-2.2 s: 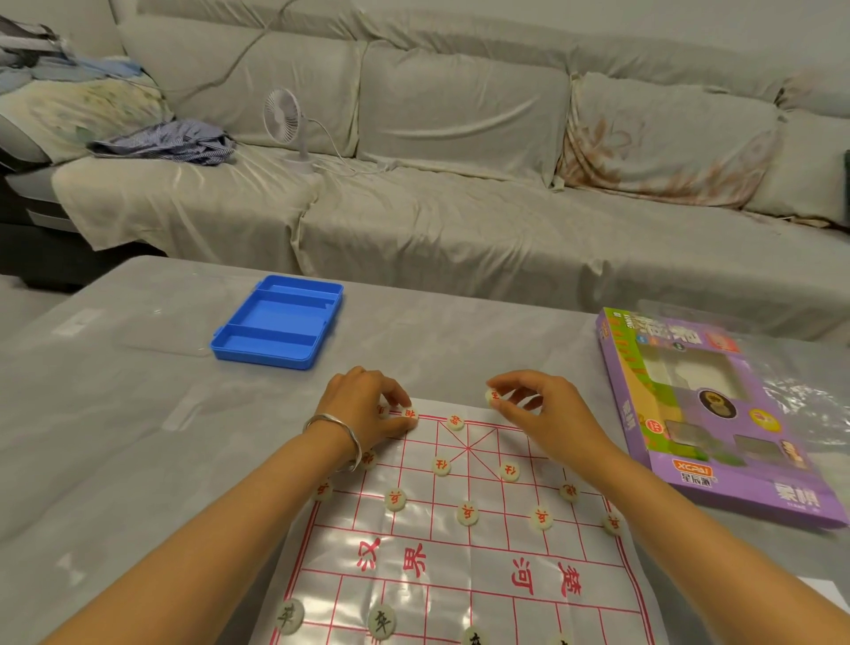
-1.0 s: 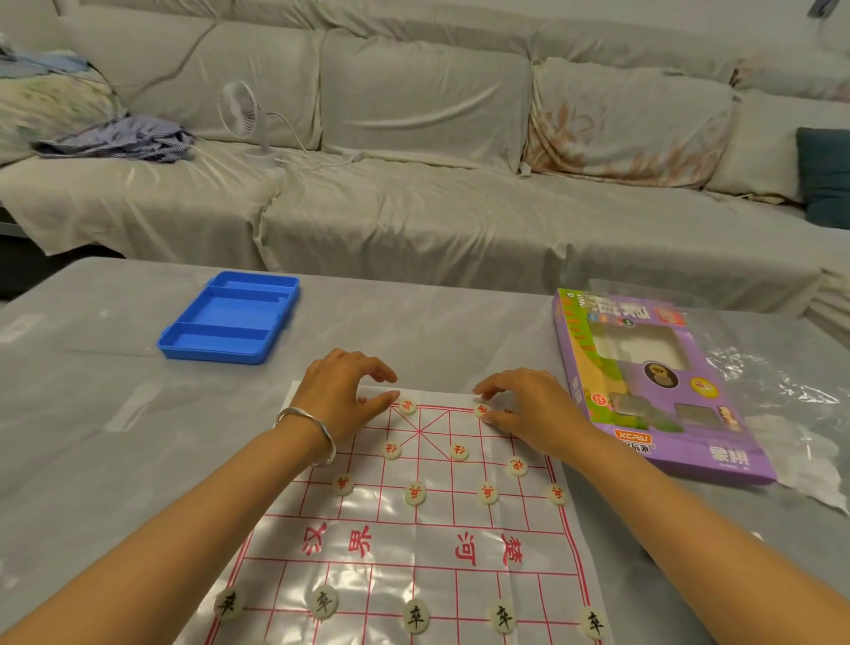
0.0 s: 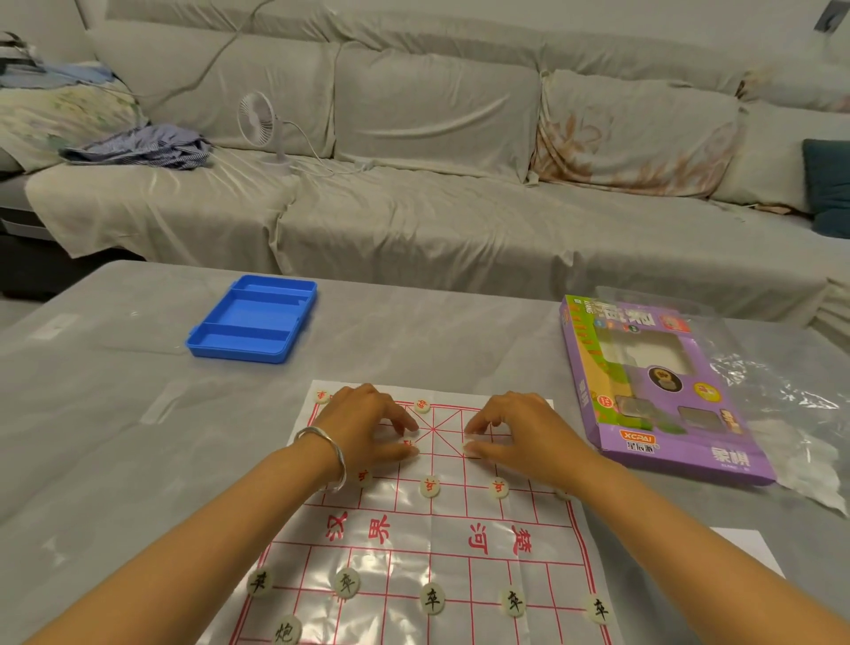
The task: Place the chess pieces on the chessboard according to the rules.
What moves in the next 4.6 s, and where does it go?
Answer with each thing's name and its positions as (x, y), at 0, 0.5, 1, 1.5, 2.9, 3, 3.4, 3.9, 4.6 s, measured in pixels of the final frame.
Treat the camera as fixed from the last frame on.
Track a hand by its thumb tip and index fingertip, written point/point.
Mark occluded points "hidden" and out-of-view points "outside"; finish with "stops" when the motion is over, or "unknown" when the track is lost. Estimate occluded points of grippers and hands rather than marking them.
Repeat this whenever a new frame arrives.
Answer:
round red advisor chess piece: (406, 444) (395, 383) (407, 405) stops
round red advisor chess piece: (470, 448) (466, 400) (463, 411) hidden hidden hidden hidden (466, 409) (461, 409)
left hand: (420, 439)/(420, 415) (406, 377)/(405, 360) (414, 395)/(411, 380) (398, 389)/(397, 362) (417, 399)/(409, 380) (417, 399)/(410, 375) (440, 402)/(432, 383) (444, 400)/(436, 382) (462, 459)/(456, 431)
right hand: (460, 438)/(458, 419) (457, 398)/(454, 383) (452, 404)/(449, 388) (407, 403)/(415, 380) (424, 399)/(430, 385) (433, 396)/(437, 376) (449, 396)/(459, 385) (455, 400)/(457, 389) (574, 440)/(564, 417)

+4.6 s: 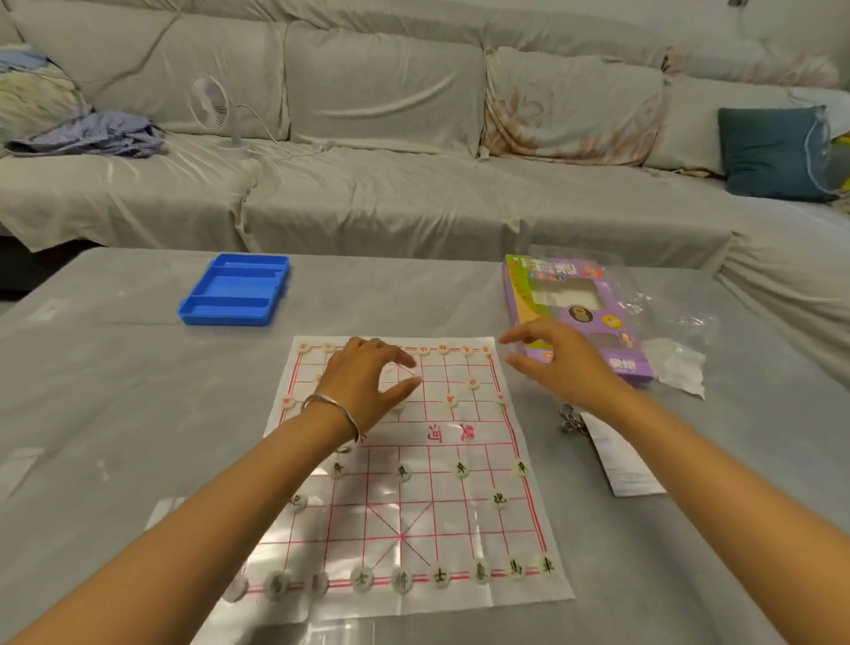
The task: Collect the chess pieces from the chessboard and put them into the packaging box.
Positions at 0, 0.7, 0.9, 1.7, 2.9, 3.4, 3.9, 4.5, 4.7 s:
blue plastic case with clear lid: (236, 289) (236, 289) (236, 289) (236, 289) (236, 289) (236, 289) (236, 289) (240, 298) (224, 327)
white instruction paper: (627, 455) (628, 457) (633, 447) (620, 411) (665, 400) (522, 355) (282, 280) (240, 284) (223, 314)
metal ring puzzle: (571, 420) (571, 420) (571, 420) (571, 420) hidden (396, 338) (155, 280) (200, 288) (177, 320)
left hand: (422, 374)/(417, 358) (617, 451)/(596, 424) (617, 437)/(612, 413) (604, 373)/(587, 372) (601, 396)/(584, 398) (394, 306)/(399, 323) (176, 275)/(186, 294) (226, 292)/(211, 306) (208, 324)/(196, 344)
right hand: (503, 355)/(496, 340) (625, 470)/(637, 423) (636, 455)/(644, 416) (634, 413)/(639, 416) (674, 411)/(668, 412) (533, 364)/(529, 358) (309, 287)/(309, 291) (271, 282)/(274, 290) (259, 310)/(264, 320)

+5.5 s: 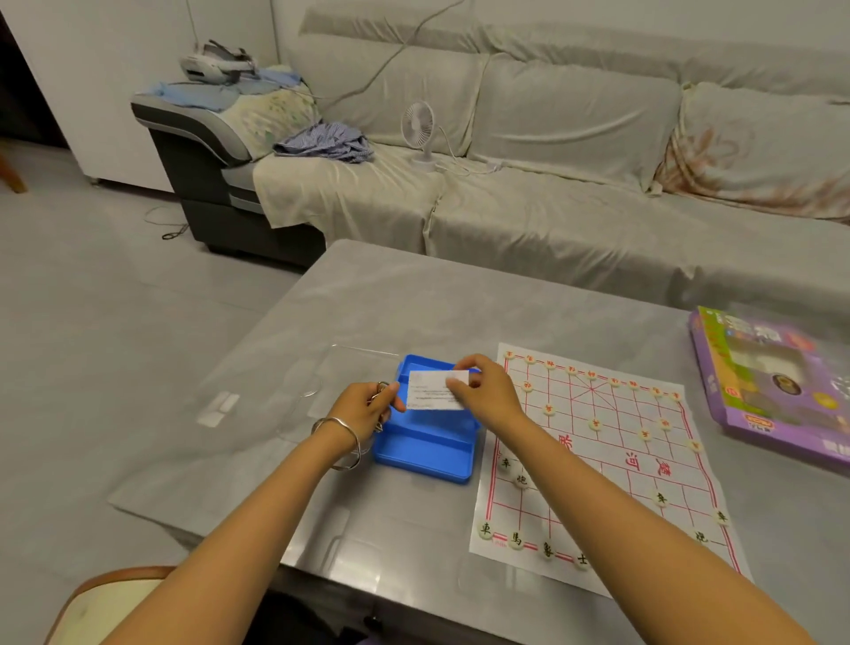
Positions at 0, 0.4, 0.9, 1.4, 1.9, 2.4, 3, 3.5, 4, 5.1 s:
blue plastic case with clear lid: (430, 419) (430, 419) (430, 419) (430, 419) (435, 419) (432, 420) (429, 413) (424, 411) (446, 378) outside
white instruction paper: (437, 390) (431, 405) (435, 411) (435, 411) (435, 411) (435, 411) (435, 411) (435, 411) (454, 375) outside
metal ring puzzle: (381, 396) (387, 388) (443, 402) (437, 409) (437, 409) (437, 409) (437, 409) (437, 409) (445, 377) outside
left hand: (395, 379)/(403, 408) (407, 374)/(411, 401) (458, 410)/(447, 397) (393, 387)/(360, 351) (356, 371)/(306, 354) (434, 349)/(415, 322) (439, 415)/(416, 372) (432, 412)/(386, 376) (422, 356)/(400, 327) (762, 327)/(725, 318)
right hand: (449, 376)/(455, 369) (441, 405)/(451, 386) (484, 386)/(483, 378) (468, 409)/(478, 394) (492, 411)/(490, 400) (488, 410)/(486, 401) (463, 409)/(466, 408) (453, 406)/(461, 407) (485, 375)/(477, 376) outside

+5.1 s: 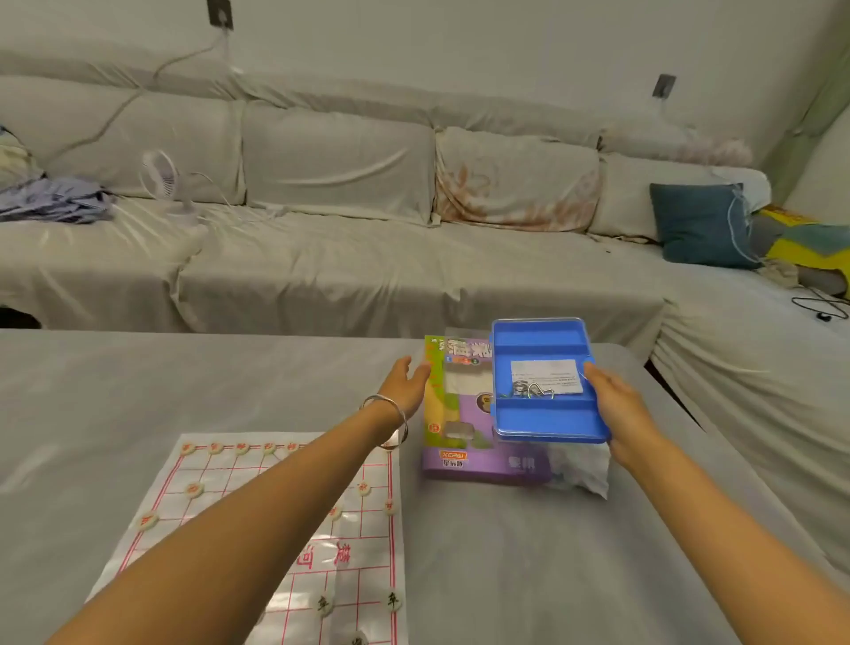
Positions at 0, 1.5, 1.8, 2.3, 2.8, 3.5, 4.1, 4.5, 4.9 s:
blue plastic case with clear lid: (546, 379) (494, 385) (490, 380) (564, 448) (561, 466) (564, 410) (564, 429) (537, 453) (534, 495)
purple cardboard chess box: (475, 410) (475, 410) (475, 410) (475, 400) (472, 400) (484, 324) (475, 327) (481, 336) (476, 362)
clear plastic packaging tray: (481, 372) (491, 372) (488, 373) (564, 444) (561, 462) (564, 403) (566, 422) (541, 449) (538, 493)
white instruction paper: (546, 376) (488, 377) (485, 373) (562, 436) (559, 456) (558, 400) (557, 419) (531, 440) (527, 484)
metal ring puzzle: (530, 390) (472, 385) (464, 383) (532, 445) (531, 463) (532, 415) (535, 443) (512, 470) (509, 513)
left hand: (426, 360)/(410, 353) (465, 384)/(441, 356) (450, 384)/(425, 359) (457, 444)/(445, 401) (452, 453)/(467, 424) (445, 322)/(448, 331) (447, 326)/(450, 330) (456, 351)/(459, 357) (456, 394)/(461, 400)
right hand: (582, 363)/(573, 369) (517, 379)/(534, 359) (522, 383)/(530, 368) (592, 459)/(619, 439) (589, 476)/(615, 454) (597, 424)/(630, 381) (588, 427)/(609, 383) (558, 444)/(577, 396) (549, 453)/(564, 412)

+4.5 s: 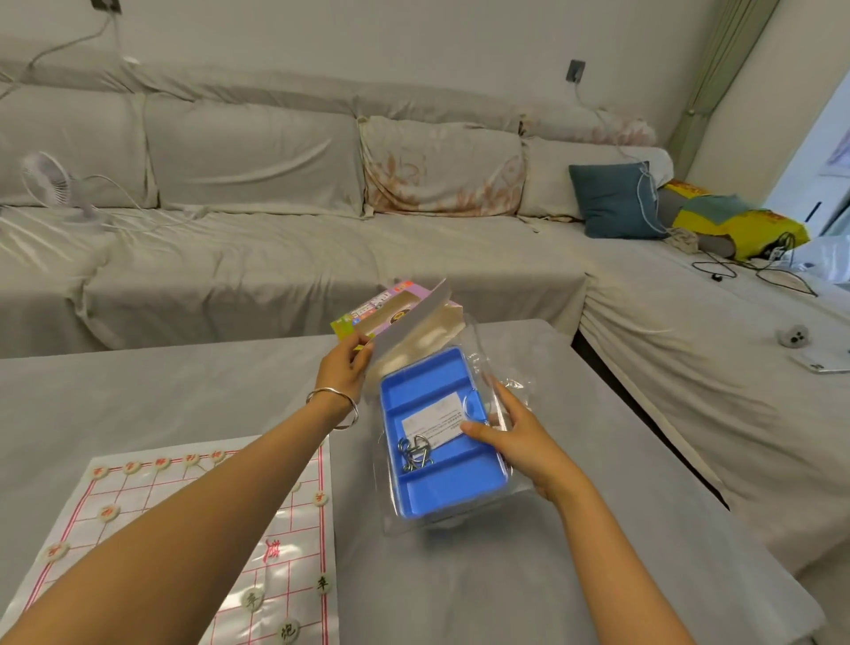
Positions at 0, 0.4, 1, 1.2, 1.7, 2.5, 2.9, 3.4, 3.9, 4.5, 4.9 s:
blue plastic case with clear lid: (442, 432) (444, 471) (417, 532) stops
purple cardboard chess box: (398, 327) (395, 353) (391, 381) stops
clear plastic packaging tray: (442, 428) (445, 469) (421, 529) (421, 529) (421, 529) (421, 529) (421, 529) (417, 527) (420, 531) (413, 541) (409, 544)
white instruction paper: (436, 422) (437, 462) (412, 521) stops
metal ring puzzle: (414, 452) (417, 492) (383, 540) stops
left hand: (369, 345)/(374, 350) (371, 386)/(377, 391) (374, 406)/(377, 406) (375, 407)/(380, 406) (377, 400)/(370, 387) (398, 418)/(386, 381) (390, 415)/(383, 382) (389, 414)/(381, 380) (390, 416)/(384, 386) stops
right hand: (461, 421)/(481, 375) (457, 430)/(473, 390) (464, 443)/(483, 443) (454, 417)/(469, 417) (464, 419)/(470, 435) (458, 444)/(472, 447) (449, 441)/(466, 430) (445, 432)/(452, 418) (443, 429)/(454, 421) (448, 444)/(458, 446) (476, 418)/(488, 446)

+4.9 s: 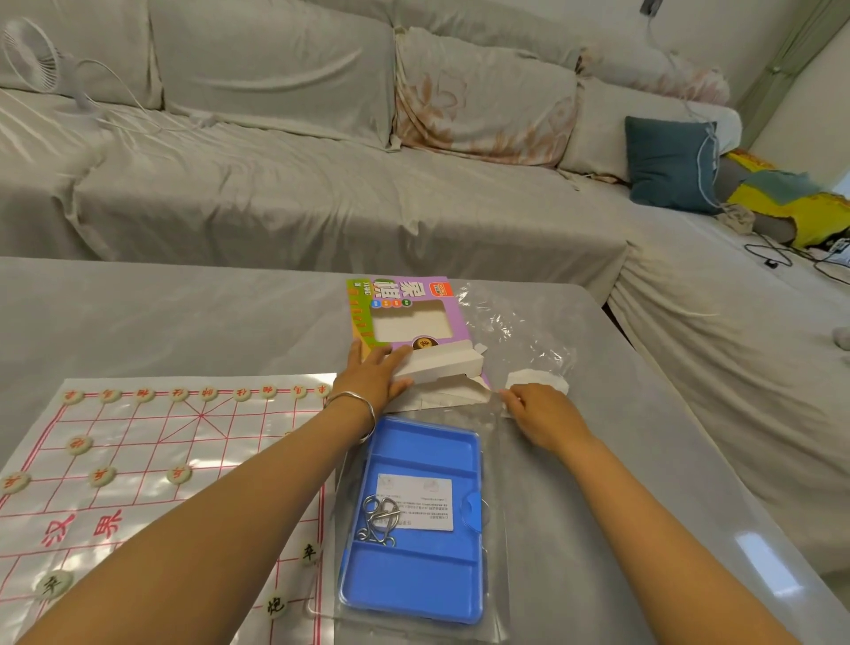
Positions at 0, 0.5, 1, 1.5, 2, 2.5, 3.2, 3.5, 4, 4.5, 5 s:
blue plastic case with clear lid: (417, 516) (417, 515) (447, 503) (450, 505) (448, 497) (449, 502) (441, 493) (435, 498) (437, 487) (489, 360) (524, 218)
purple cardboard chess box: (414, 335) (414, 336) (411, 335) (415, 336) (415, 334) (412, 336) (420, 347) (420, 348) (418, 349) (402, 276) (426, 216)
clear plastic packaging tray: (416, 515) (416, 513) (447, 500) (449, 503) (449, 494) (449, 499) (441, 492) (434, 495) (437, 483) (485, 362) (509, 246)
white instruction paper: (414, 503) (414, 503) (435, 490) (437, 492) (439, 485) (437, 489) (431, 480) (428, 484) (430, 474) (475, 356) (502, 235)
metal ring puzzle: (379, 520) (378, 519) (408, 515) (409, 515) (409, 511) (410, 513) (404, 504) (402, 507) (405, 500) (461, 386) (486, 272)
left hand: (408, 375)/(404, 341) (408, 374)/(404, 341) (409, 379)/(407, 344) (413, 375)/(398, 352) (414, 379)/(402, 352) (415, 378)/(402, 353) (413, 395)/(400, 365) (412, 396)/(401, 366) (411, 395)/(397, 364) (420, 300)/(395, 279) (443, 268)/(407, 237)
right hand: (507, 387)/(516, 419) (481, 425)/(486, 447) (477, 401)/(486, 397) (430, 441)/(449, 394) (435, 426)/(466, 391) (475, 433)/(491, 436) (462, 439)/(494, 421) (424, 562)/(437, 467) (416, 566)/(422, 481) (509, 411)/(569, 338) (547, 220)/(623, 136)

